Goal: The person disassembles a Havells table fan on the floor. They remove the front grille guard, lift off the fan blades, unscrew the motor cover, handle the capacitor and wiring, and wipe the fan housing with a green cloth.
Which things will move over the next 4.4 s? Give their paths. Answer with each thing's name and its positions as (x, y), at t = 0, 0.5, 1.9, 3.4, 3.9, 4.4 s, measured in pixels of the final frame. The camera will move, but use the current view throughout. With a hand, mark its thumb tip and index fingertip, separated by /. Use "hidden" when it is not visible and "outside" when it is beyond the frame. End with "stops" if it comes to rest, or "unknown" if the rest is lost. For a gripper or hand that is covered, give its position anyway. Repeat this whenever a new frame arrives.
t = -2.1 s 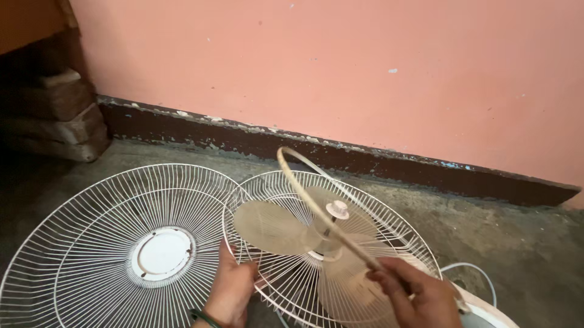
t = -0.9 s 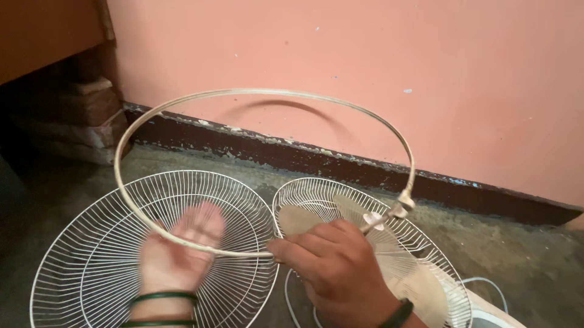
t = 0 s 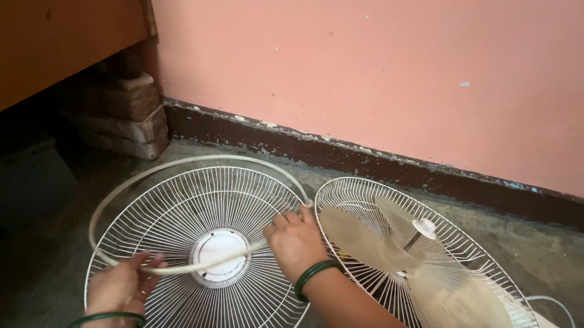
cream plastic grille rim ring: (201, 214) (216, 213) (229, 213) stops
fan head with rear grille, blades and motor: (408, 266) (408, 266) (410, 275) (438, 222) (434, 234) (425, 234)
white fan stand with base: (538, 321) (538, 321) (538, 321) outside outside outside
left hand: (134, 255)/(139, 257) (180, 244)/(180, 257) (400, 318)/(391, 295) (529, 207)/(494, 179) unknown
right hand: (276, 237)/(271, 236) (293, 253)/(284, 223) outside (512, 323)/(516, 290) (561, 293)/(548, 252) (574, 283)/(561, 245)

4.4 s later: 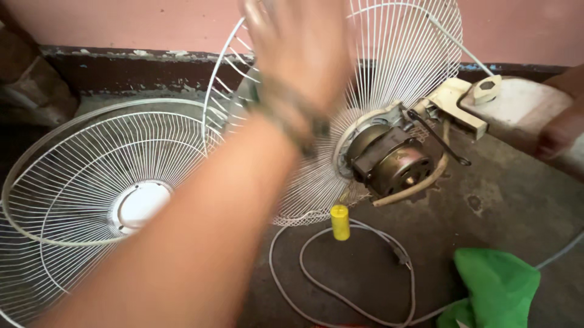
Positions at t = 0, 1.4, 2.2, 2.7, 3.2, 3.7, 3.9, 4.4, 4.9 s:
fan head with rear grille, blades and motor: (360, 137) (375, 185) (368, 197) (355, 199) (350, 202) (351, 202) (347, 199) (344, 199) (348, 203)
white fan stand with base: (543, 118) (549, 224) (505, 259) (505, 253) (498, 258) (489, 264) (490, 262) (505, 252) (488, 287)
right hand: (517, 157)/(511, 114) (494, 215)/(492, 178) (444, 247)/(475, 185) (429, 247)/(456, 187) (418, 243)/(442, 187) (415, 242)/(434, 203) (416, 242)/(437, 210) (419, 240)/(441, 194) (408, 262)/(438, 193)

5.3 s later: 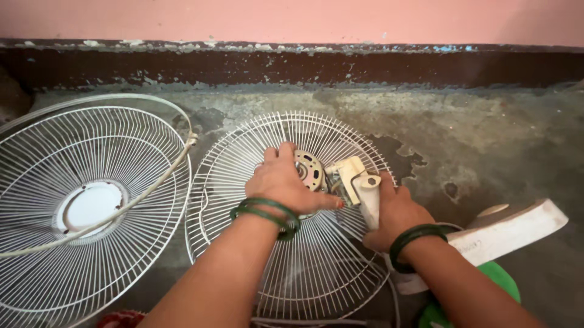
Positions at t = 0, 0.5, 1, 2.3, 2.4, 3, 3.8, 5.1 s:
fan head with rear grille, blades and motor: (294, 193) (292, 202) (300, 209) (293, 216) (293, 216) (294, 211) (289, 208) (285, 204)
white fan stand with base: (443, 248) (406, 246) (383, 204) (439, 234) (449, 229) (453, 243) (451, 247) (440, 254)
left hand: (327, 207)/(291, 152) (316, 213)/(276, 157) (320, 197)/(279, 169) (322, 200)/(286, 178) (323, 201)/(289, 180) (323, 202)/(296, 171) (316, 200)/(290, 171) (312, 205)/(275, 167)
right hand: (368, 241)/(386, 169) (371, 245)/(383, 170) (371, 236)/(371, 166) (360, 235)/(370, 189) (364, 233)/(375, 184) (365, 235)/(368, 177) (365, 226)/(379, 186) (357, 232)/(369, 188)

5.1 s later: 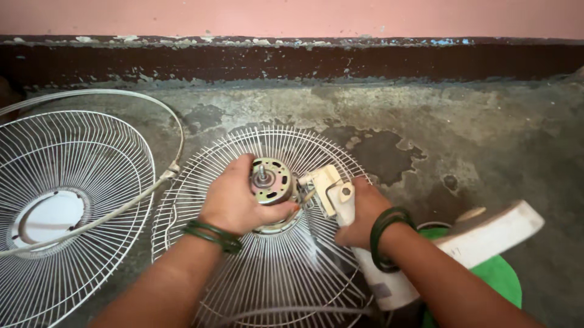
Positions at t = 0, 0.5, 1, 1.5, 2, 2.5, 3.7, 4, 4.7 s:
fan head with rear grille, blades and motor: (268, 208) (274, 218) (269, 213) (283, 200) (284, 202) (279, 200) (278, 192) (277, 193) (276, 198)
white fan stand with base: (424, 257) (432, 225) (423, 218) (433, 250) (440, 247) (435, 245) (468, 137) (409, 230) (439, 186)
left hand: (293, 209)/(257, 170) (305, 225)/(247, 176) (293, 216)/(259, 167) (313, 213)/(302, 156) (312, 207)/(281, 153) (312, 197)/(278, 146) (303, 192)/(268, 138) (305, 203)/(281, 145) (298, 207)/(269, 149)
right hand: (342, 235)/(355, 190) (352, 224)/(355, 166) (344, 217)/(349, 159) (353, 223)/(375, 184) (359, 231)/(370, 174) (377, 285)/(382, 190) (424, 127)/(427, 87) (395, 216)/(384, 134) (361, 208)/(344, 134)

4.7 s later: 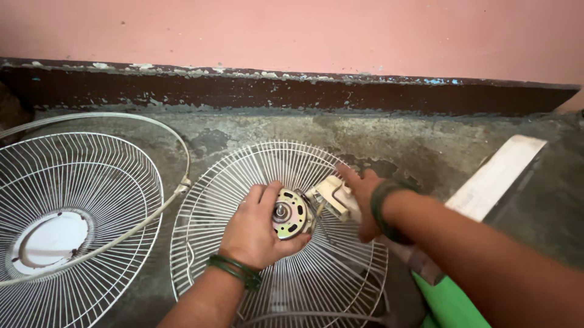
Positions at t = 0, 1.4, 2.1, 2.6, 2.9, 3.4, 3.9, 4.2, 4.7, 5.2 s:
white fan stand with base: (438, 223) (447, 242) (432, 280) (429, 259) (440, 260) (434, 252) (443, 249) (440, 251) stops
left hand: (305, 240)/(279, 183) (301, 244)/(279, 184) (305, 210)/(293, 191) (301, 223)/(292, 203) (298, 221)/(288, 203) (302, 217)/(293, 200) (304, 216)/(293, 200) stops
right hand: (365, 242)/(348, 170) (371, 245)/(377, 198) (345, 254)/(357, 211) (352, 249)/(364, 209) (356, 249)/(371, 215) (355, 242)/(376, 210) (360, 239)/(379, 202) (366, 245)/(383, 204) (365, 249)/(383, 210) (364, 241)/(379, 204)

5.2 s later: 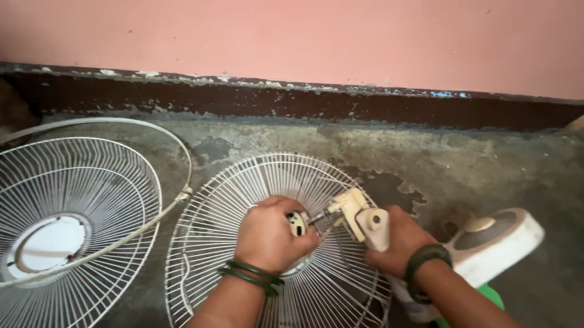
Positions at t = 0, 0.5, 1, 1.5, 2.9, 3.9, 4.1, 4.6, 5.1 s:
fan head with rear grille, blades and motor: (281, 245) (284, 246) (284, 248) (280, 244) (286, 237) (278, 236) (281, 235) (287, 249) (265, 243)
white fan stand with base: (447, 269) (449, 260) (451, 259) (430, 261) (463, 197) (493, 273) (507, 277) (510, 242) (559, 294)
left hand: (311, 227)/(302, 213) (313, 229)/(301, 215) (312, 231)/(300, 215) (312, 230)/(300, 214) (396, 255)/(359, 175) (308, 240)/(320, 183) (318, 244)/(323, 207) (334, 252)/(311, 227) (297, 192)/(274, 201)
right hand: (369, 253)/(384, 215) (372, 249)/(386, 215) (373, 247)/(389, 217) (344, 200)/(361, 184) (379, 215)/(391, 196) (506, 312)/(467, 225) (508, 314)/(479, 232) (530, 298)/(480, 218) (549, 307)/outside

